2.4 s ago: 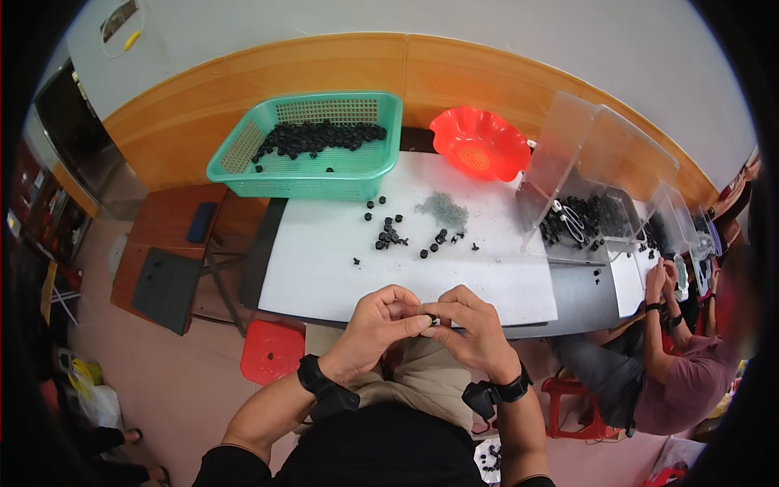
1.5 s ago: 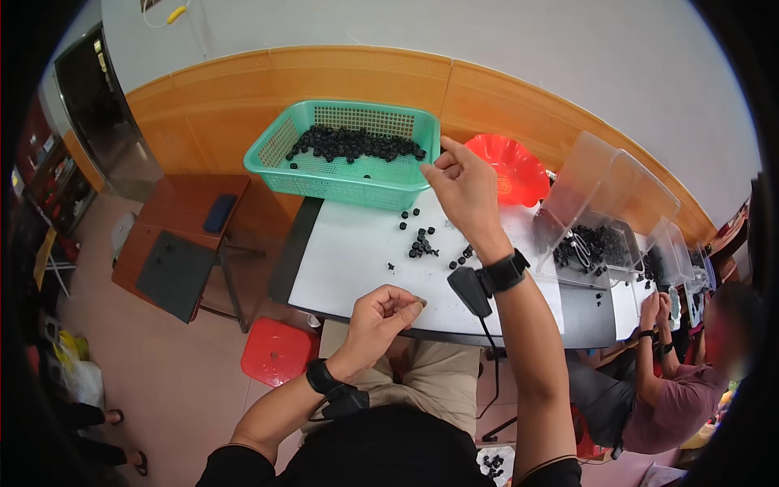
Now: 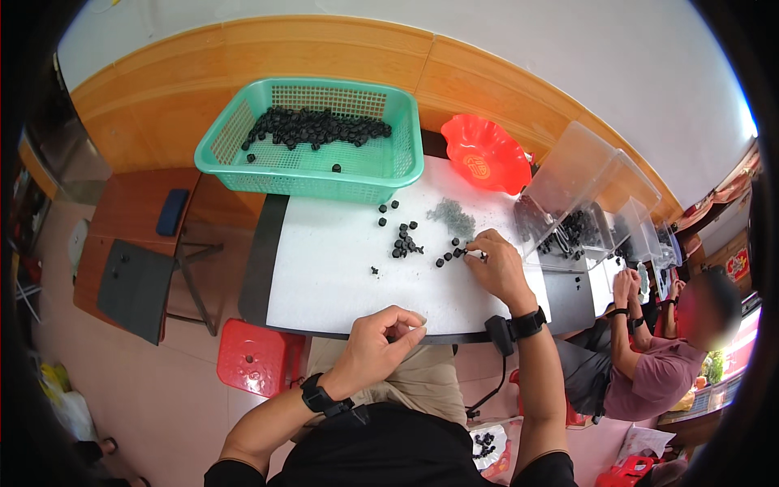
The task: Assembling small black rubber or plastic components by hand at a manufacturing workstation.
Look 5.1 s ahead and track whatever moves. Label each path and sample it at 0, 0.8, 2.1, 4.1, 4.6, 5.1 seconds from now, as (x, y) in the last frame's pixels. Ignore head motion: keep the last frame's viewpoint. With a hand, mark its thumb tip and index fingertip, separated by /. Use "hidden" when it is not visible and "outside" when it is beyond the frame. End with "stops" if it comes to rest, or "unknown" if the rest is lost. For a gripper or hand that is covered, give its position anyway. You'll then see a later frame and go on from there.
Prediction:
small black plastic stem piece: hidden hidden (463, 317) (439, 295) (447, 298) (451, 301)
left hand: (419, 332)/(416, 328) (427, 331)/(424, 327) (461, 322)/(462, 309) (439, 305)/(438, 291) stops
right hand: (470, 259)/(469, 250) (467, 263)/(467, 254) (469, 308)/(463, 312) (468, 253)/(469, 247) (459, 303)/(461, 298) (457, 310)/(460, 306)

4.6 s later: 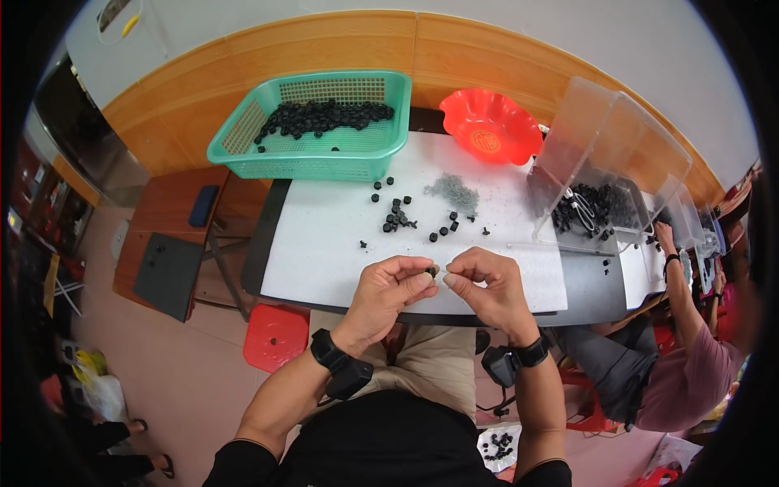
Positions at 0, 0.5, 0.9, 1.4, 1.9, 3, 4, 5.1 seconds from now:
small black plastic stem piece: (431, 272) (434, 274) (438, 279) (437, 275) (442, 279) (441, 276) (484, 270) (491, 269)
tiny metal spring: (442, 272) (440, 279) hidden hidden hidden hidden (479, 265) (485, 264)
small round black cap: (454, 225) (454, 225) (454, 225) (454, 225) (454, 225) (454, 225) hidden (432, 244)
left hand: (424, 277)/(430, 263) (426, 280)/(433, 268) (430, 284)/(436, 272) (427, 280)/(428, 270) (434, 280)/(442, 261) (428, 271)/(439, 265) (455, 242)/(459, 225) (439, 252)/(437, 240)
right hand: (448, 279)/(451, 274) (447, 287)/(450, 283) (450, 288)/(450, 282) (441, 295)/(438, 268) (439, 289)/(438, 264) (438, 283)/(445, 268) (478, 280)/(486, 264) (488, 276)/(491, 265)

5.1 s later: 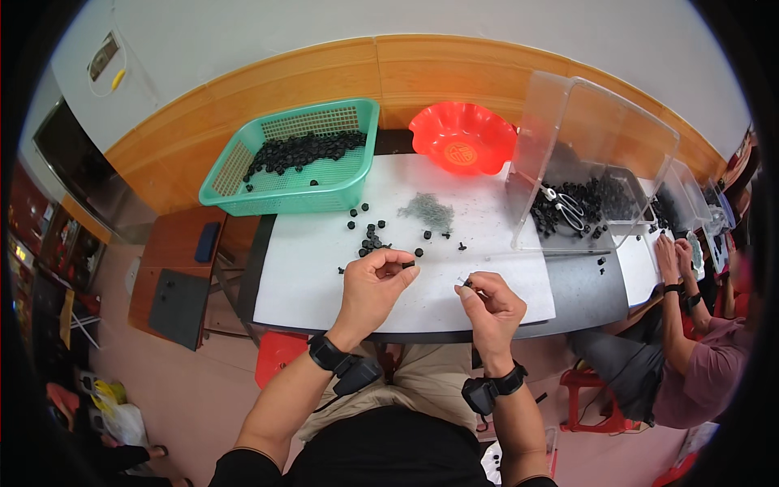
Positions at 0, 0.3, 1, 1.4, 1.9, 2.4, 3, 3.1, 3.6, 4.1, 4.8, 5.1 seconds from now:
small black plastic stem piece: (467, 284) (467, 284) (467, 284) (461, 284) (439, 289) (426, 291) (419, 294) (419, 294) (419, 296) (422, 298) stops
tiny metal spring: (461, 280) (461, 280) (461, 280) (455, 280) (433, 285) (420, 290) hidden hidden hidden hidden hidden hidden
small round black cap: (408, 264) (409, 270) (403, 272) (403, 276) (407, 280) (407, 284) (413, 290) (412, 291) (414, 294) (417, 296) stops
left hand: (414, 272)/(411, 260) (416, 279)/(413, 266) (398, 271)/(407, 263) (391, 273)/(404, 265) (396, 282)/(406, 270) (393, 285)/(405, 271) (400, 294)/(411, 279) (400, 294)/(411, 281) (405, 297)/(413, 283) (407, 301)/(415, 288) (411, 303)/(419, 291) (411, 306)/(418, 292)
right hand: (465, 291)/(466, 280) (463, 292)/(467, 279) (462, 293)/(466, 280) (457, 293)/(461, 279) (436, 300)/(440, 284) (424, 302)/(426, 285) (420, 303)/(420, 286) (420, 304)/(420, 286) (422, 307)/(424, 290) (422, 310)/(429, 298) stops

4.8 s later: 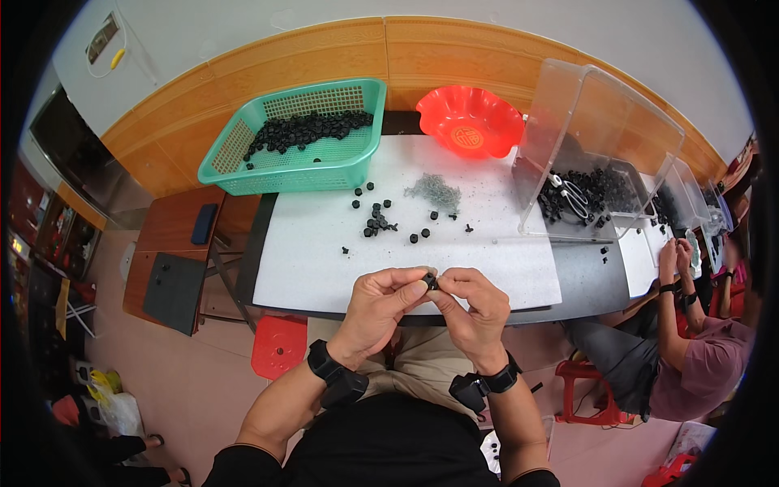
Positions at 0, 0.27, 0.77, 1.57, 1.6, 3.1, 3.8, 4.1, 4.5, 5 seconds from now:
small black plastic stem piece: (431, 282) (430, 283) (430, 285) (445, 291) (446, 291) (418, 272) hidden hidden hidden hidden
small round black cap: (428, 280) (427, 280) (428, 284) (443, 290) (445, 290) (416, 272) hidden hidden hidden hidden
left hand: (418, 285)/(426, 272) (417, 287)/(425, 273) (418, 289)/(424, 278) (429, 295)/(436, 286) (435, 295)/(441, 286) (400, 305)/(400, 292) (387, 299)/(385, 293) (391, 300)/(391, 293) (385, 300)/(384, 293) (409, 305)/(407, 299)
right hand: (431, 293)/(439, 280) (430, 294)/(439, 284) (430, 296)/(439, 284) (439, 299)/(444, 288) (444, 299)/(449, 289) (411, 284)/(412, 265) (442, 209)/(441, 202) (453, 225)/(446, 216) (461, 251)/(458, 239) (585, 219)/(587, 209)

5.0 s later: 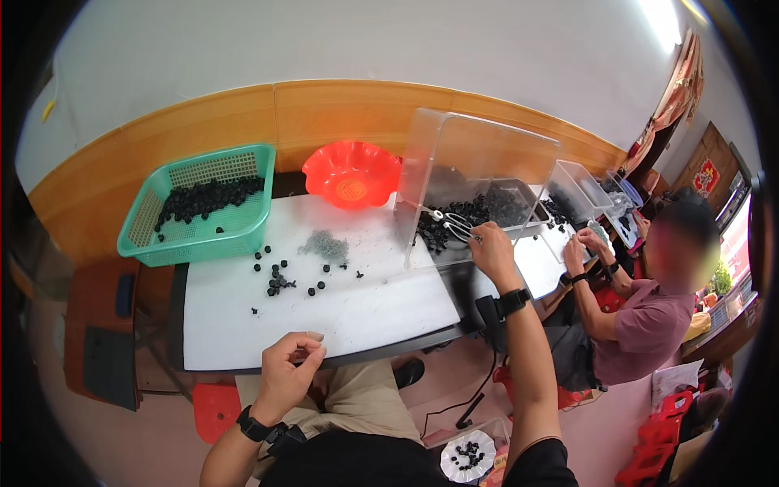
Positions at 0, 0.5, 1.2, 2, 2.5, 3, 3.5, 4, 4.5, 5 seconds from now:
black and white scissors: (453, 224) (443, 223) (448, 212) (548, 320) (506, 369) (486, 404) (521, 431) (521, 438) (496, 431) (492, 429)
left hand: (321, 350)/(317, 345) (359, 343)/(357, 338) (365, 343)/(362, 340) (360, 340)/(354, 337) (353, 334)/(349, 330) (352, 334)/(350, 329) (343, 330)/(341, 327) (340, 329)/(337, 325) (340, 331)/(338, 328) (344, 337)/(341, 333)
right hand: (473, 242)/(474, 233) (448, 242)/(455, 229) (463, 230)/(459, 216) (549, 333)/(545, 324) (503, 380)/(497, 374) (482, 410)/(477, 408) (505, 449)/(514, 437) (510, 438)/(512, 436) (488, 435)/(494, 429) (485, 435)/(492, 429)

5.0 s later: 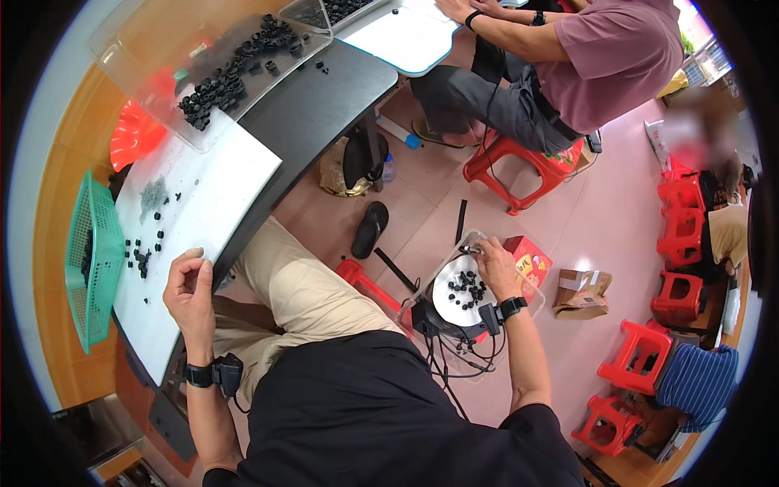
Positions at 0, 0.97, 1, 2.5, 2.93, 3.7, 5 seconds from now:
large clear plastic bin of black parts: (213, 58) (213, 58) (213, 58) (213, 58) (220, 31) (212, 22) (246, 27)
left hand: (205, 264)/(203, 262) (222, 265)/(216, 262) (221, 265)/(216, 261) (203, 198)/(180, 180) (190, 134)/(175, 126) (181, 124)/(177, 130) (194, 151)/(186, 138)
right hand: (474, 256)/(478, 245) (342, 83)/(342, 64) (333, 71)/(332, 51) (347, 43)/(350, 36) (337, 73)/(349, 66) (310, 86)/(320, 78) (260, 117)/(254, 107)

